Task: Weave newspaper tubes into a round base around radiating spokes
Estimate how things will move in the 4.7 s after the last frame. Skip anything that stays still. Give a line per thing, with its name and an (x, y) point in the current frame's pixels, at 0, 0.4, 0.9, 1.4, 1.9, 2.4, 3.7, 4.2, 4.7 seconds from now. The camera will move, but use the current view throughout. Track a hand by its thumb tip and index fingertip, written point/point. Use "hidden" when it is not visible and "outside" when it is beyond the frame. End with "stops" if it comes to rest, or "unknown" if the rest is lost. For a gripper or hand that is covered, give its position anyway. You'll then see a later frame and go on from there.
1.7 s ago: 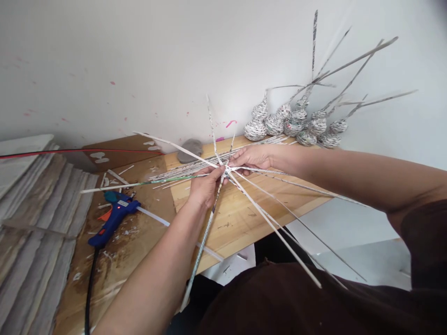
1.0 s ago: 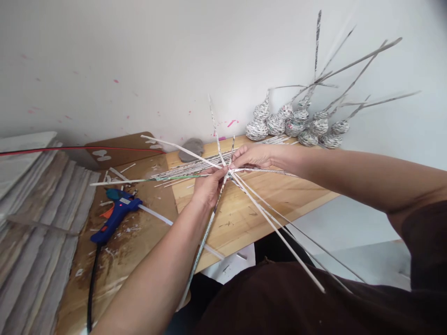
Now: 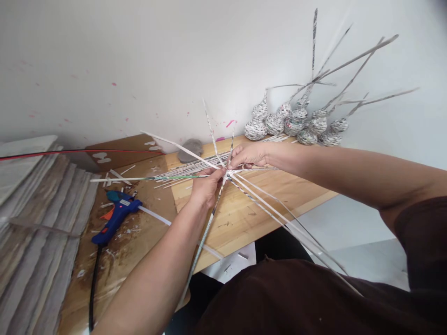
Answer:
woven newspaper base with radiating spokes: (228, 173) (229, 173) (236, 178) (233, 171) (222, 170) (220, 170) stops
left hand: (229, 168)/(223, 171) (231, 170)/(225, 168) (229, 173)/(230, 161) (227, 171)/(227, 160) (227, 170)/(222, 161) (226, 170)/(219, 169) (221, 165)/(213, 171) (219, 165)/(212, 167) (219, 164)/(211, 166)

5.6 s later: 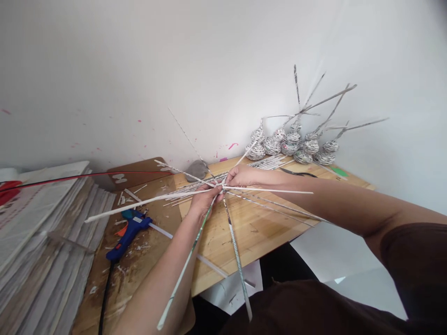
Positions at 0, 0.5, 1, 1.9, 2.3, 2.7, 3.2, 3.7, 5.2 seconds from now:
right hand: (228, 190)/(229, 190) (227, 188)/(227, 190) (225, 191)/(227, 190) (224, 191)/(225, 189) (223, 189)/(225, 188) (223, 189)/(226, 190) (222, 190)/(225, 189) (220, 186)/(222, 186) (219, 192)/(223, 190)

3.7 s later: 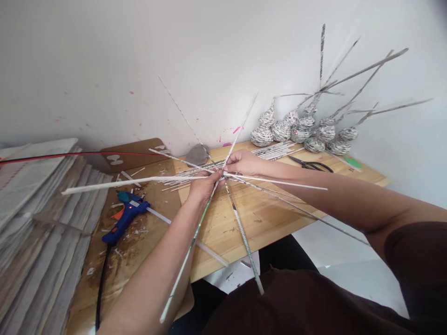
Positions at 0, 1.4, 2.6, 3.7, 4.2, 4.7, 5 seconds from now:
woven newspaper base with radiating spokes: (223, 173) (223, 174) (222, 175) (221, 173) (216, 174) stops
left hand: (226, 169)/(220, 171) (225, 172)/(222, 173) (226, 171)/(220, 173) (226, 169)/(220, 173) (223, 171)/(216, 175) (216, 168)/(213, 169) (223, 168)/(215, 169)
right hand: (223, 171)/(225, 172) (222, 178)/(226, 176) (225, 176)/(225, 175) (229, 174)/(226, 173) (226, 174)/(223, 176) (231, 180)/(220, 175) (235, 184)/(220, 176)

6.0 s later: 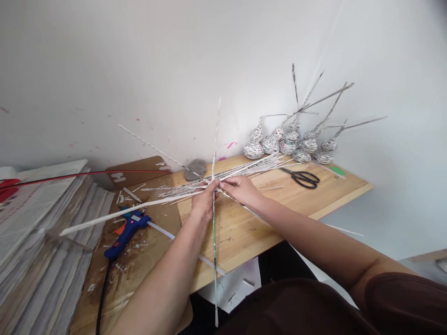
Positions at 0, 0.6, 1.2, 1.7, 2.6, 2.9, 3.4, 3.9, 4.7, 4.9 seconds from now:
woven newspaper base with radiating spokes: (215, 183) (214, 182) (226, 179) (226, 181) (221, 177) (221, 183) (219, 191) stops
left hand: (220, 178)/(214, 180) (218, 178)/(213, 179) (226, 183)/(222, 168) (222, 182)/(222, 174) (218, 183)/(218, 174) (205, 168)/(215, 174) (222, 187)/(217, 186) stops
right hand: (219, 185)/(216, 187) (218, 183)/(219, 176) (229, 177)/(230, 178) (228, 181)/(230, 180) (222, 176)/(223, 173) (222, 182)/(222, 180) (220, 190)/(218, 186) (219, 186)/(216, 183) (216, 181)/(217, 183) (216, 182)/(217, 184)

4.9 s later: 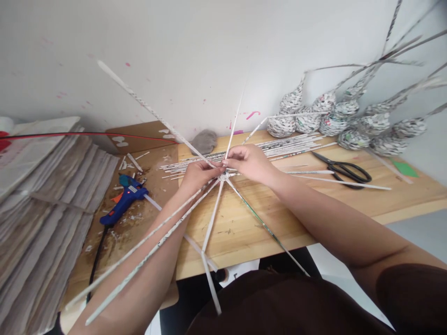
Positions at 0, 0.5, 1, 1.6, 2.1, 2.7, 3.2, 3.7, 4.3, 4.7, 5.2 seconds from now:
woven newspaper base with radiating spokes: (224, 175) (226, 180) (225, 175) (224, 174) (223, 173) (223, 164) (223, 168) stops
left hand: (229, 169)/(224, 167) (230, 176)/(226, 174) (232, 171)/(225, 170) (231, 171)/(226, 163) (226, 170)/(228, 162) (217, 172)/(223, 159) (225, 167)/(225, 164) (224, 169)/(223, 164) (225, 161)/(222, 163) (228, 163)/(223, 165) (229, 164)/(225, 162)
right hand: (223, 162)/(225, 165) (224, 165)/(225, 168) (228, 164)/(228, 166) (228, 166)/(227, 170) (230, 167)/(224, 170) (235, 159)/(228, 155) (231, 162)/(218, 161) (230, 166)/(220, 168) (232, 164)/(221, 157) (234, 163)/(229, 167) (232, 165)/(227, 168)

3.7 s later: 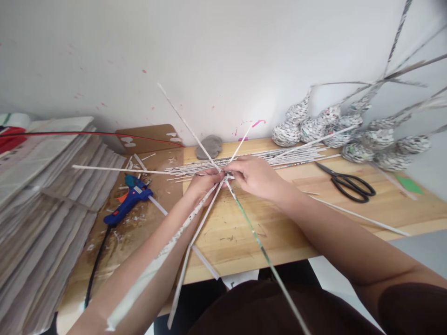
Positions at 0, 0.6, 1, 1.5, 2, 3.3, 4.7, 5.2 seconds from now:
left hand: (229, 175)/(228, 171) (230, 167)/(227, 169) (233, 169)/(228, 171) (235, 171)/(230, 169) (234, 172)/(231, 169) (237, 178)/(234, 173) (236, 175)/(228, 172) (235, 170)/(228, 174)
right hand: (235, 172)/(225, 174) (237, 170)/(227, 163) (239, 170)/(234, 174) (237, 171)/(232, 174) (237, 173)/(232, 174) (249, 176)/(246, 179) (232, 180)/(236, 178) (233, 173)/(236, 174)

